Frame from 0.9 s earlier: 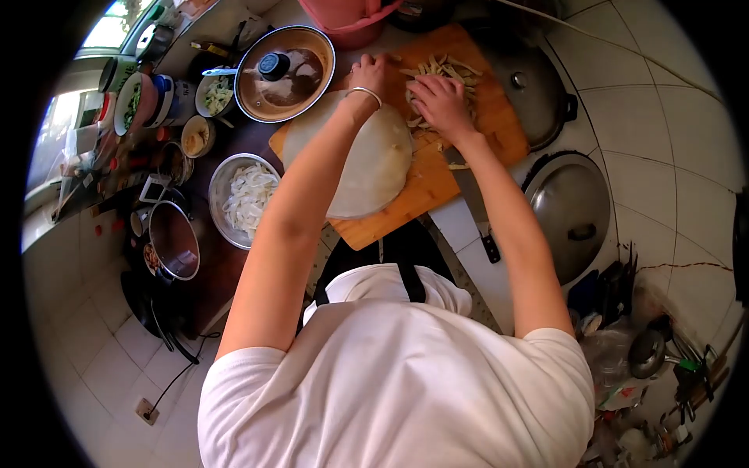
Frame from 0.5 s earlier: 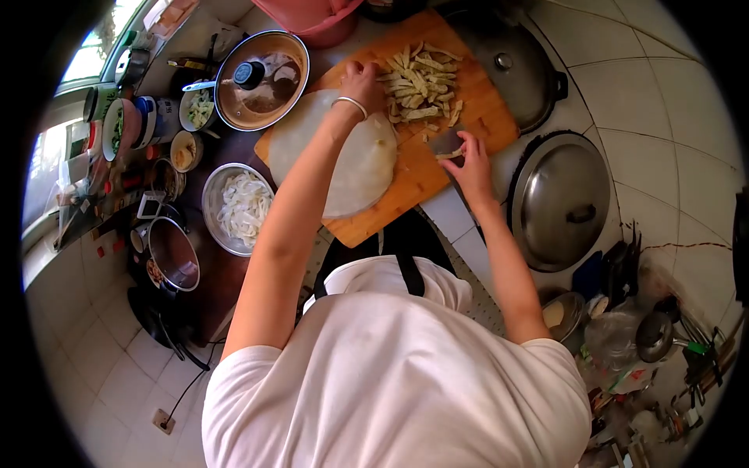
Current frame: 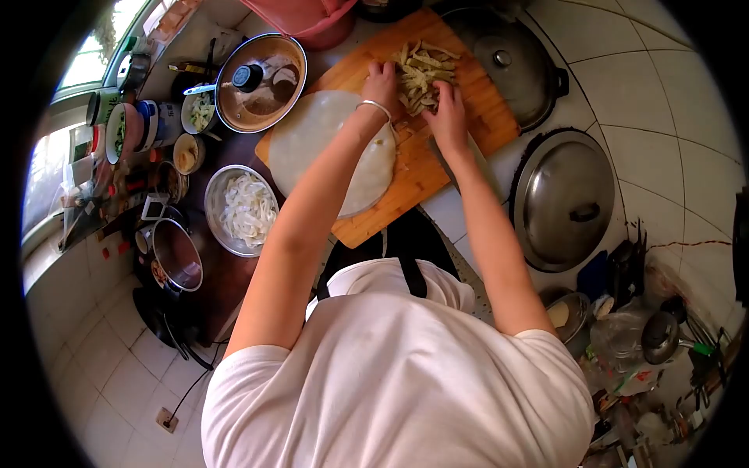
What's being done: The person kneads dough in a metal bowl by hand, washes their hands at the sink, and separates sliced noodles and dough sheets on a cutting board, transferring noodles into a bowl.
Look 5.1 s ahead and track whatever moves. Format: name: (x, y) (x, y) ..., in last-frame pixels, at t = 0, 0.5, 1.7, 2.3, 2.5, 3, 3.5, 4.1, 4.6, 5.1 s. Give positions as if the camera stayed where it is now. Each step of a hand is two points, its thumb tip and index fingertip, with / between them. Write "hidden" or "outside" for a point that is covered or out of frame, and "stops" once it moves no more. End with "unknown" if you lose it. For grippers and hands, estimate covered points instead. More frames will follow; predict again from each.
left hand: (401, 106)/(393, 68) (389, 86)/(384, 51) (369, 150)/(368, 148) (232, 234)/(225, 227) (271, 239)/(261, 233) (258, 246)/(254, 239) (295, 188)/(275, 176) (282, 179)/(269, 173) stops
right hand: (424, 108)/(436, 83) (430, 107)/(434, 88) (378, 129)/(379, 121) (366, 93)/(366, 87) (230, 203)/(225, 201) (227, 212)/(224, 212) (355, 148)/(351, 147) (396, 156)/(399, 152) (397, 162)/(402, 156) (407, 162)/(411, 151)

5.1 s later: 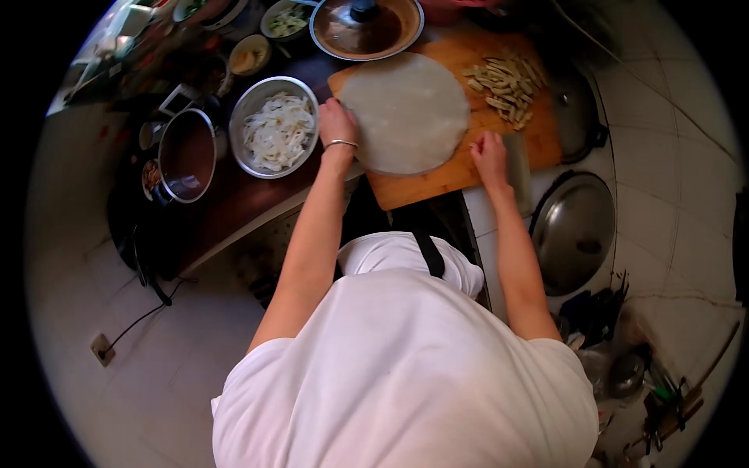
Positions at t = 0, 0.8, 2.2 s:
round translucent dough sheet: (404, 113) (403, 111) (401, 88)
left hand: (349, 111)/(338, 102) (345, 118)/(341, 119) (397, 120)/(395, 104)
right hand: (470, 147)/(478, 139) (356, 108)/(354, 103) (514, 215)/(519, 214)

